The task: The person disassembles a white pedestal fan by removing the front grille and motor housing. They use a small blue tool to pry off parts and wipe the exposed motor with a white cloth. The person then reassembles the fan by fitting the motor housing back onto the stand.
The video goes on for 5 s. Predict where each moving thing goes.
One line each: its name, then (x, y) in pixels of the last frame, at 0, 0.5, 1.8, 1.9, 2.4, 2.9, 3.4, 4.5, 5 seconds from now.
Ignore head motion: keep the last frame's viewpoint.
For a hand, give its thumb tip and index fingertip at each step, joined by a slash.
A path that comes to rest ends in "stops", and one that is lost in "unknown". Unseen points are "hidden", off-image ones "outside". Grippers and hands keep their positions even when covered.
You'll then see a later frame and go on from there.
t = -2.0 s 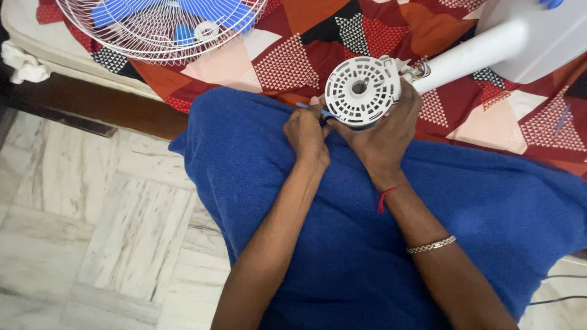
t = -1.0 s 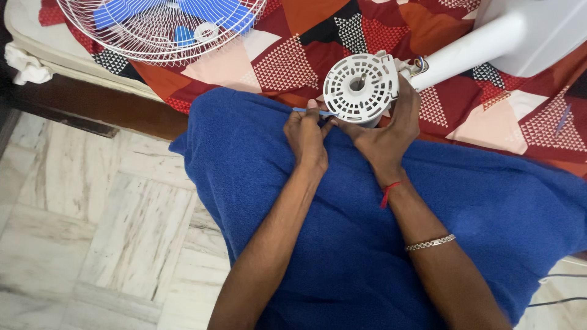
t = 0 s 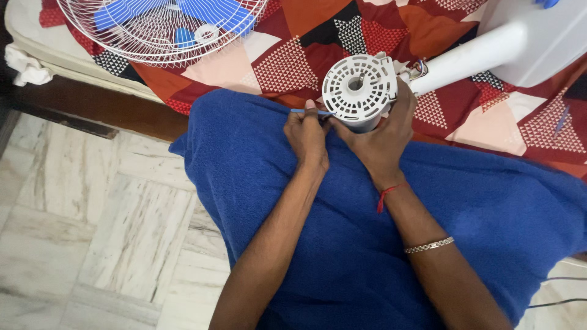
white fan body with motor housing and base: (461, 60) (459, 61) (450, 51) (451, 52) (457, 53) (462, 52) (466, 54) (475, 53) (478, 50)
round white slotted motor cover: (358, 86) (356, 86) (356, 84) (359, 85) (363, 93) (366, 96) (371, 97) (397, 106) (385, 93)
small blue pry tool: (311, 112) (310, 108) (308, 110) (310, 110) (312, 112) (302, 110) (331, 109) (325, 108) (310, 108)
left hand: (309, 102)/(318, 110) (309, 96)/(311, 111) (307, 99)/(316, 110) (308, 98)/(317, 109) (310, 100)/(322, 107) (294, 99)/(306, 108) (327, 97)/(339, 98) (320, 95)/(329, 107) (297, 96)/(317, 105)
right hand: (332, 118)/(397, 77) (323, 114)/(395, 74) (335, 113)/(397, 74) (333, 120)/(401, 73) (348, 144)/(443, 59) (366, 138)/(444, 43) (378, 137)/(446, 46) (392, 153)/(436, 50) (368, 145)/(438, 36)

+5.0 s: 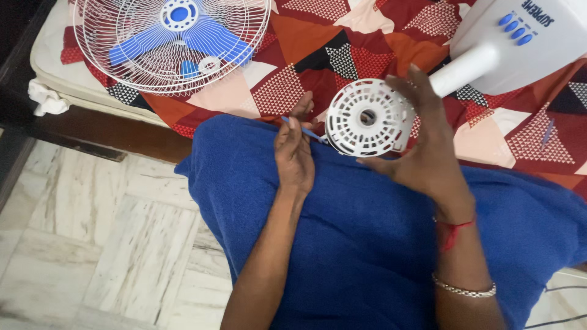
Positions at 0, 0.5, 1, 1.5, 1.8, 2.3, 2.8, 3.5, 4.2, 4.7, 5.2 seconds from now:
white fan body with motor housing and base: (459, 72) (452, 79) (453, 77) (455, 70) (455, 70) (455, 70) (455, 70) (454, 73) (449, 65) stops
round white slotted motor cover: (369, 117) (331, 119) (335, 115) (319, 84) (304, 50) (302, 16) (299, 16) (291, 16) stops
small blue pry tool: (304, 130) (303, 123) (315, 126) (451, 93) (451, 99) (427, 108) (436, 113) (421, 113) (405, 114) (378, 108) (389, 106)
left hand: (291, 119)/(310, 127) (302, 126)/(311, 122) (308, 125)/(316, 122) (310, 116)/(302, 86) (296, 73)/(280, 56) (306, 30)/(285, 11) (321, 26)/(297, 11) (357, 165)/(334, 73) (356, 137)/(325, 61) (357, 129)/(303, 54) (365, 130)/(317, 59)
right hand: (358, 164)/(413, 67) (326, 163)/(344, 110) (332, 145)/(337, 136) (478, 107)/(483, 112) (480, 88)/(480, 92) (443, 87)/(429, 94) (437, 90)/(434, 75) (428, 106)/(419, 95) (383, 124)/(392, 99) (355, 128)/(384, 89) (371, 119)/(394, 91)

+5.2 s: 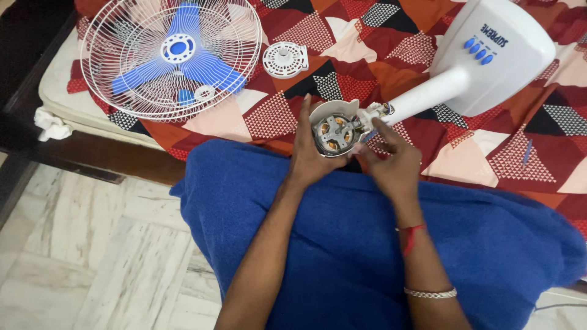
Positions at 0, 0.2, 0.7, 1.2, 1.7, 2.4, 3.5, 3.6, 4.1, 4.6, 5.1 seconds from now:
white fan body with motor housing and base: (422, 96) (421, 97) (425, 92) (422, 94) (423, 93) (424, 94) (449, 80) (458, 74) (407, 32) (382, 55) (381, 50)
small blue pry tool: (369, 137) (413, 138) (466, 156) (510, 171) (524, 150) stops
left hand: (352, 157)/(305, 95) (352, 154)/(299, 95) (350, 153)/(296, 96) (352, 154)/(297, 96) (349, 153)/(297, 95) (349, 151)/(312, 101) (365, 160)/(337, 110) (369, 152)/(335, 103) (401, 17)/outside outside outside
right hand: (357, 147)/(377, 121) (419, 130)/(421, 116) (502, 146)/(507, 142) (509, 141)/(518, 139) (351, 136)/(367, 115) (341, 127)/(352, 121) (432, 98)/(430, 106) (448, 79)/(444, 89) outside outside outside

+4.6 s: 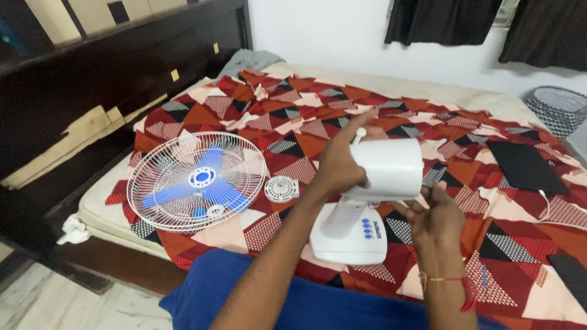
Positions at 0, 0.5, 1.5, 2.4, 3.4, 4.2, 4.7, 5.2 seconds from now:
white fan body with motor housing and base: (353, 206) (355, 202) (367, 200) (341, 201) (346, 202) stops
left hand: (372, 182)/(377, 108) (358, 141)/(355, 120) (411, 154)/(383, 137) (360, 148)/(330, 126) (374, 144)/(348, 112) (374, 147)/(353, 121) (375, 146)/(343, 120) (373, 147)/(354, 119)
right hand: (441, 183)/(426, 183) (429, 176)/(430, 174) (401, 124)/(401, 119) (325, 129)/(344, 134) (348, 129)/(351, 118) (346, 132)/(359, 128) (351, 131)/(354, 121) (349, 129)/(359, 124)

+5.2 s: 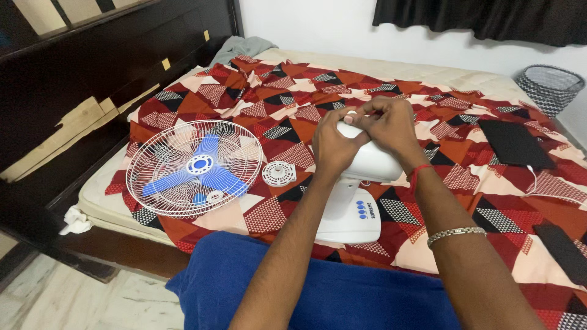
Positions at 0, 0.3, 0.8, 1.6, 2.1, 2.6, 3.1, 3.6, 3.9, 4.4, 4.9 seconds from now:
left hand: (371, 136)/(353, 111) (369, 131)/(350, 110) (369, 132)/(352, 110) (372, 130)/(341, 110) (371, 136)/(349, 114) (368, 133)/(344, 107) (368, 136)/(348, 116) (373, 136)/(348, 125) (379, 144)/(352, 125) (376, 136)/(342, 113) (379, 143)/(348, 117)
right hand: (349, 119)/(358, 116) (351, 119)/(358, 113) (346, 119)/(358, 115) (353, 122)/(348, 109) (348, 121)/(357, 115) (347, 122)/(356, 113) (346, 118)/(359, 117) (355, 126)/(350, 115) (349, 131)/(368, 127) (354, 128)/(353, 114) (351, 127)/(358, 119)

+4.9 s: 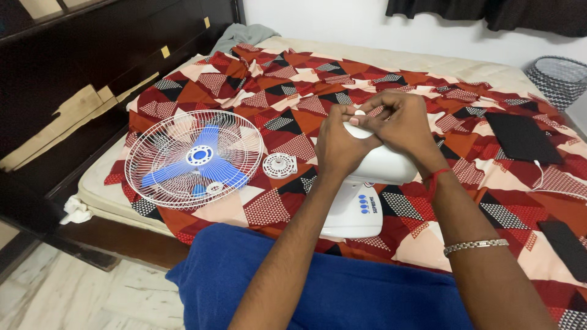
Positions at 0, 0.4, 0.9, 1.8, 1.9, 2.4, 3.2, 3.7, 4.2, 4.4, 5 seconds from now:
left hand: (385, 137)/(352, 110) (383, 134)/(346, 110) (383, 140)/(352, 113) (365, 154)/(340, 122) (362, 155)/(334, 123) (364, 153)/(331, 124) (381, 161)/(325, 128) (361, 180)/(339, 120) stops
right hand: (356, 121)/(363, 112) (359, 124)/(349, 108) (355, 122)/(362, 117) (350, 124)/(346, 115) (348, 126)/(341, 116) (344, 124)/(344, 112) (344, 130)/(337, 118) (348, 130)/(340, 118) (346, 133)/(348, 120) (346, 130)/(349, 120) (349, 137)/(345, 121)

